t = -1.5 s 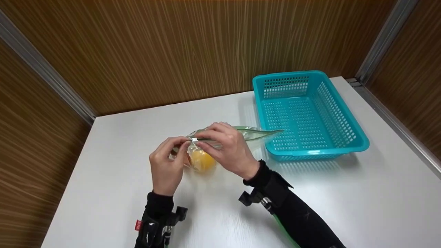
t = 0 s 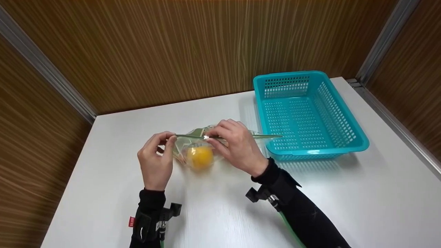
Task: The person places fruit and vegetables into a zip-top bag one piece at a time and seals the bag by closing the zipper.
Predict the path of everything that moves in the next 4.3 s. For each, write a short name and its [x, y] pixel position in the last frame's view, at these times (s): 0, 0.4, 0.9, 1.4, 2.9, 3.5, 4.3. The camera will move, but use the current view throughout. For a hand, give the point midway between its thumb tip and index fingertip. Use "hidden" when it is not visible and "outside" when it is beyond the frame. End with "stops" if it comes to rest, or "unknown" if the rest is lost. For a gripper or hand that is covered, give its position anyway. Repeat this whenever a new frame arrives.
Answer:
left hand: [179, 135] [175, 134] [174, 134] [171, 133] [159, 133] [161, 135] unknown
right hand: [210, 137] [215, 137] [225, 135] [234, 134] [260, 127] [261, 126] unknown

